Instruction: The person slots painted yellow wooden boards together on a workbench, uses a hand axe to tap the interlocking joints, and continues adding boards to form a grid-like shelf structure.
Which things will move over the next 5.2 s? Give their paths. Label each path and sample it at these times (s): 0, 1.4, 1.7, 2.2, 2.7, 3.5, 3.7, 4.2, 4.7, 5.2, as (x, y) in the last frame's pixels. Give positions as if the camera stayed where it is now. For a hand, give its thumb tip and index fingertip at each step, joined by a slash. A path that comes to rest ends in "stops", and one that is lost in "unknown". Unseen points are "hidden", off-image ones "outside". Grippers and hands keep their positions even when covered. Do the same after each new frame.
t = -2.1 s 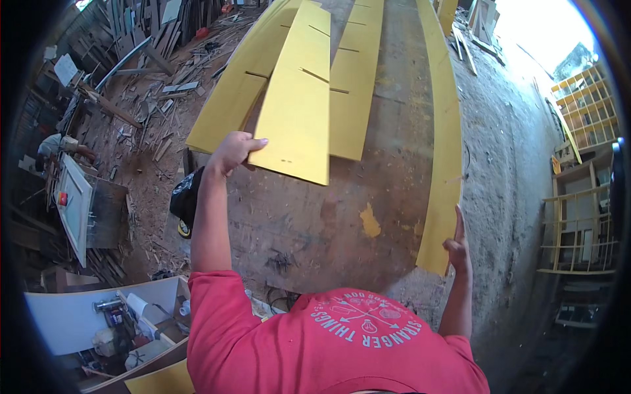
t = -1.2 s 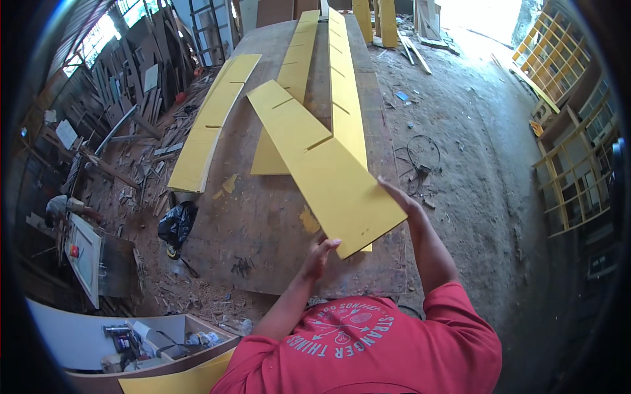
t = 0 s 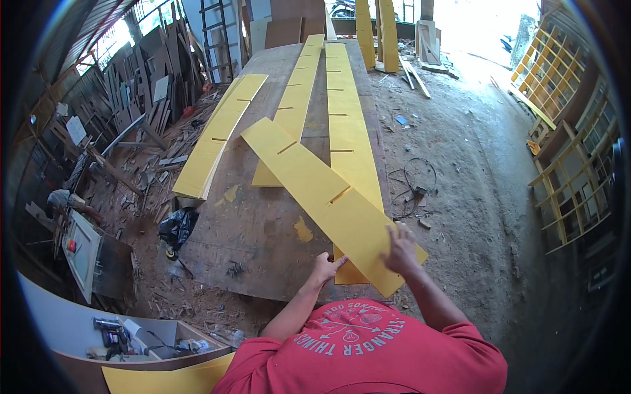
short yellow slotted board: (323, 193) (362, 188) (370, 186) (345, 185) (330, 168) (286, 188) (280, 193) (282, 207) (285, 218) (292, 228)
long yellow slotted board: (345, 123) (336, 158) (344, 150) (338, 146) (334, 140) (357, 139) (353, 137) (349, 149) (343, 159) (342, 168)
left hand: (348, 257)/(338, 259) (314, 291)/(311, 280) (320, 295)/(313, 276) (326, 295)/(318, 276) (324, 294)/(315, 273) (341, 304)/(335, 279) (338, 303)/(332, 278) (344, 301)/(338, 279) stops
right hand: (375, 255)/(391, 224) (469, 233)/(449, 212) (469, 221)/(449, 205) (398, 209)/(406, 201) (348, 172)/(355, 164) (335, 191)/(334, 182) (325, 196)/(324, 186) (319, 214)/(323, 205) (316, 221)/(321, 214) (311, 229)/(319, 223)

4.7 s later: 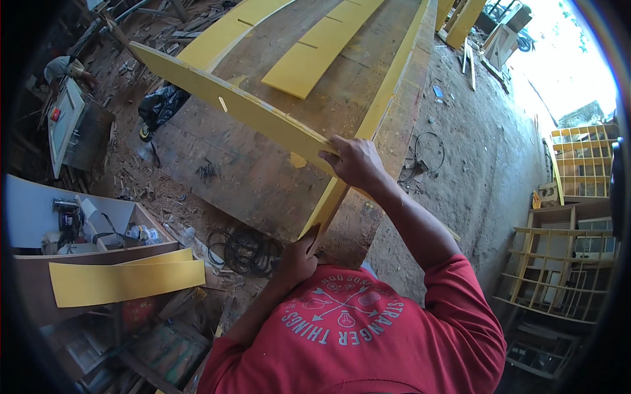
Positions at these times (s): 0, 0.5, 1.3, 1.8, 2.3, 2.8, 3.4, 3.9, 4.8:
short yellow slotted board: (286, 133) (288, 145) (290, 142) (289, 151) (286, 146) (311, 153) (311, 157) (310, 160) (296, 154)
long yellow slotted board: (385, 98) (378, 107) (379, 106) (364, 107) (374, 98) (388, 107) (387, 111) (385, 112) (380, 81)
left hand: (310, 254)/(315, 227) (311, 256)/(317, 228) (309, 244)/(308, 215) (232, 161)/(237, 154) (225, 110)/(227, 97) (252, 120)/(250, 114) unknown
right hand: (322, 153)/(331, 147) (311, 157)/(322, 154) (310, 156)/(321, 150) (409, 188)/(402, 183) (322, 219)/(333, 213) (347, 216)/(356, 213) (345, 215)/(359, 209) (362, 194)/(400, 189) (372, 193)/(396, 171)

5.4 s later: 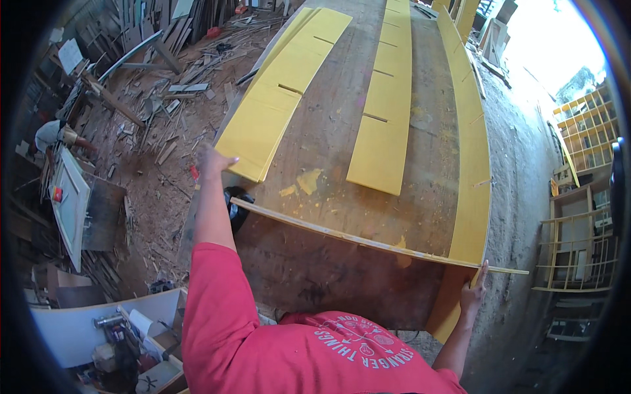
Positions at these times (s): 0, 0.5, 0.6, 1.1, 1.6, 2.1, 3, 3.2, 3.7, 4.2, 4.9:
short yellow slotted board: (375, 244) (375, 244) (375, 244) (375, 244) (375, 244) (375, 244) (375, 244) (375, 244) (375, 244) (375, 244) (388, 242)
long yellow slotted board: (471, 133) (476, 150) (477, 151) (477, 148) (485, 157) (495, 176) (505, 173) (508, 174) (507, 179) stops
long yellow slotted board: (391, 79) (391, 79) (391, 79) (391, 79) (391, 79) (391, 79) (388, 89) (395, 90) (402, 87) (403, 103) (378, 77)
short yellow slotted board: (281, 84) (283, 83) (283, 79) (288, 84) (303, 81) (289, 65) (288, 71) stops
left hand: (233, 157)/(211, 146) (227, 152)/(207, 141) (224, 145)/(203, 133) (248, 140)/(235, 139) (250, 143)/(240, 144) (214, 136)/(186, 132) (350, 176)/(335, 160) (356, 173)/(343, 168) (360, 177)/(341, 185) (368, 201)/(349, 206) (336, 159)/(323, 166)
right hand: (470, 279)/(489, 260) (471, 284)/(490, 263) (471, 282)/(490, 262) (472, 280)/(491, 261) (468, 283)/(488, 262) (465, 282)/(487, 262) (465, 281)/(485, 262) (466, 281)/(486, 263) (465, 275)/(489, 267) (455, 254)/(475, 240) (348, 250)/(364, 204)

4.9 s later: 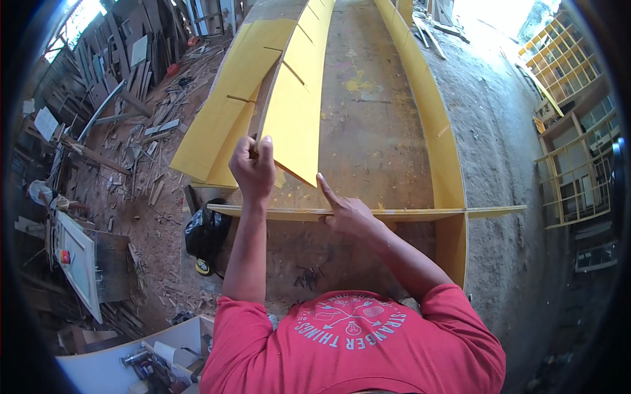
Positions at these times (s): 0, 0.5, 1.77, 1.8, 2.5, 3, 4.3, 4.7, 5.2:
long yellow slotted board: (304, 64) (312, 63) (328, 77) (327, 76) (337, 75) (335, 85) (334, 85) (332, 71) (334, 61)
left hand: (273, 142)/(265, 152) (295, 156)/(283, 136) (328, 187)/(319, 168) (328, 187)/(319, 167) (341, 190)/(338, 175) (300, 215)/(296, 205) (306, 193)/(303, 189) (333, 143)/(323, 131) (334, 114)/(327, 106)
right hand: (320, 226)/(323, 179) (318, 218)/(316, 184) (316, 225)/(329, 202) (316, 226)/(327, 203) (342, 193)/(349, 198) (340, 190)/(348, 153) (326, 212)/(337, 192) (322, 211)/(332, 191) (324, 213)/(331, 194)

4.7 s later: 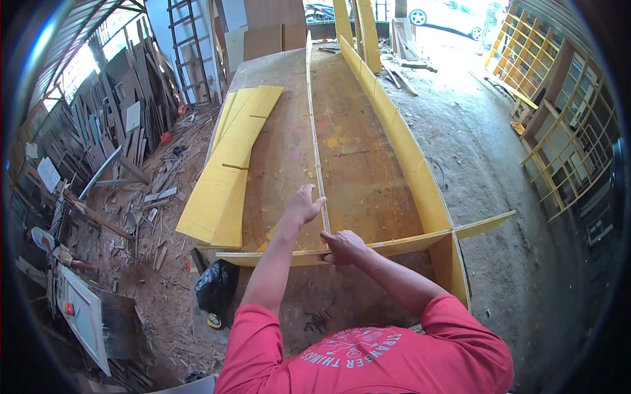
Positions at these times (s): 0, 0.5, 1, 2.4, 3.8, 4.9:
short yellow slotted board: (375, 249) (382, 249) (386, 247) (372, 265) (345, 250) (360, 238)
long yellow slotted board: (314, 133) (315, 123) (315, 127) (314, 182) (320, 180) (328, 171)
left hand: (323, 198)/(313, 188) (321, 172)/(314, 165) (314, 165)/(311, 162) (313, 191)/(302, 193) (337, 317)/(351, 292) (330, 293)/(327, 285)
right hand: (320, 259)/(327, 240) (323, 260)/(327, 243) (345, 256)/(330, 240) (373, 273)/(371, 266) (375, 251)/(376, 242) (399, 240)/(412, 229)

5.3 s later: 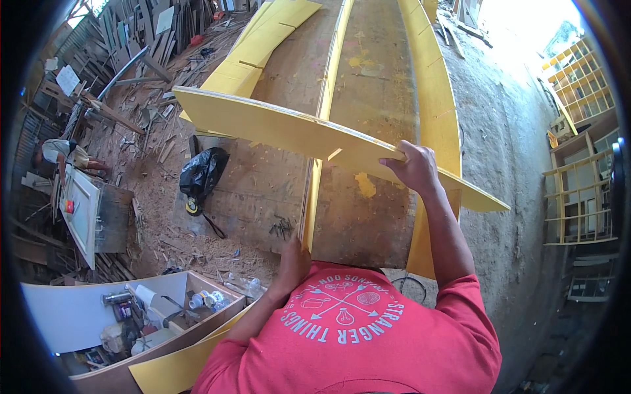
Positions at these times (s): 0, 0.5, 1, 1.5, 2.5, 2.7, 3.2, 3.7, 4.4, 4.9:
short yellow slotted board: (343, 146) (352, 165) (350, 167) (346, 166) (309, 154) (306, 155) (311, 155) (305, 151) (344, 164) (341, 165)
long yellow slotted board: (329, 84) (337, 95) (334, 95) (331, 100) (305, 97) (302, 94) (303, 87) (300, 89) (312, 44) (305, 48)
left hand: (306, 246)/(303, 228) (303, 252)/(294, 231) (308, 255)/(300, 234) (302, 253)/(294, 228) (317, 217)/(308, 193) (318, 217)/(308, 194) (308, 213)/(302, 191) (313, 212)/(304, 190) (306, 215)/(301, 191) (308, 215)/(301, 192)
right hand: (382, 161)/(401, 157) (360, 168)/(375, 161) (356, 168)/(369, 162) (354, 170)/(363, 161) (287, 157)/(299, 147) (285, 153)/(295, 146) (275, 156)/(287, 145) (260, 156)/(281, 133) (271, 160)/(289, 149) (306, 166)/(310, 154)

